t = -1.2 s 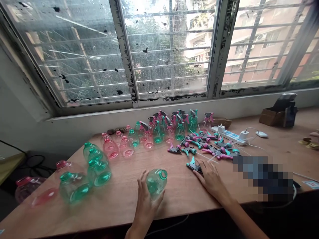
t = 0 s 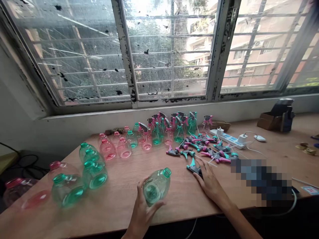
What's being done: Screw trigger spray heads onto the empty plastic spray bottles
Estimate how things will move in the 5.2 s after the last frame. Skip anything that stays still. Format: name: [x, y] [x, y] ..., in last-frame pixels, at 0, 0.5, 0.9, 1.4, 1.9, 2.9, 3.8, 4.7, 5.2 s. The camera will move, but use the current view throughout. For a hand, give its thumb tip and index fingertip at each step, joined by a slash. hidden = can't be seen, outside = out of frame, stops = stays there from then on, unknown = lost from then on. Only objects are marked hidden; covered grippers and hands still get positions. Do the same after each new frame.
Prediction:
green transparent plastic bottle: [157, 187] [161, 185] [163, 186] [166, 190] [168, 194] [170, 191] [171, 189] [168, 194] [169, 192]
teal and grey trigger spray head: [195, 169] [228, 162] [215, 163] [192, 177] [196, 183] [197, 178] [198, 179] stops
left hand: [162, 197]/[148, 178] [164, 194]/[153, 177] [165, 198]/[155, 178] [167, 202]/[158, 178] [165, 200]/[155, 175] [165, 204]/[155, 175] [164, 206]/[154, 174] [164, 209]/[155, 176] [165, 208]/[157, 177]
right hand: [196, 171]/[195, 159] [238, 169]/[224, 158] [224, 165]/[209, 159] [188, 183]/[185, 179] [185, 193]/[185, 185] [186, 187]/[188, 185] [188, 189]/[189, 185] [185, 194]/[186, 189] [186, 191]/[187, 186]

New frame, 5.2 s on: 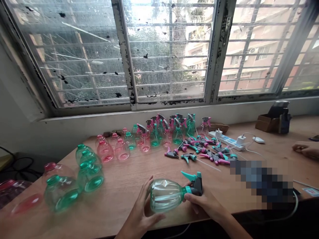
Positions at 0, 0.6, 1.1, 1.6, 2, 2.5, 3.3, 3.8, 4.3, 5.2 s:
right hand: [185, 193]/[186, 189] [186, 188]/[188, 186] [187, 187]/[188, 184] [187, 187]/[189, 184] [187, 188]/[188, 184] [185, 190]/[187, 187] stops

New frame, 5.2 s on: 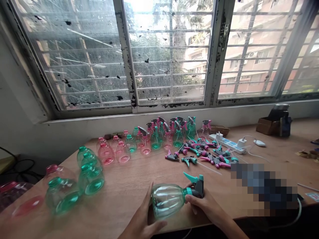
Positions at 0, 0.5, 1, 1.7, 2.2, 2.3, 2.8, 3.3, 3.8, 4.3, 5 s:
left hand: [162, 221]/[153, 183] [162, 223]/[154, 183] [165, 229]/[152, 181] [161, 216]/[152, 183] [164, 222]/[155, 183] [163, 221]/[155, 183] [162, 219]/[154, 184] [161, 221]/[151, 182] [160, 223]/[153, 181] [159, 220]/[153, 182] [160, 217]/[152, 182]

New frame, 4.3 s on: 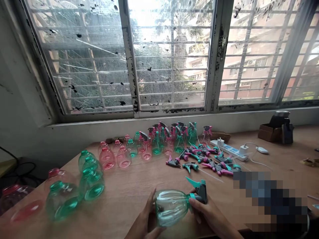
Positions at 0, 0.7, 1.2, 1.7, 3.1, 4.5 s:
left hand: [160, 229]/[154, 188] [161, 226]/[153, 188] [162, 228]/[154, 188] [161, 232]/[155, 190] [164, 234]/[155, 189] [161, 228]/[154, 189]

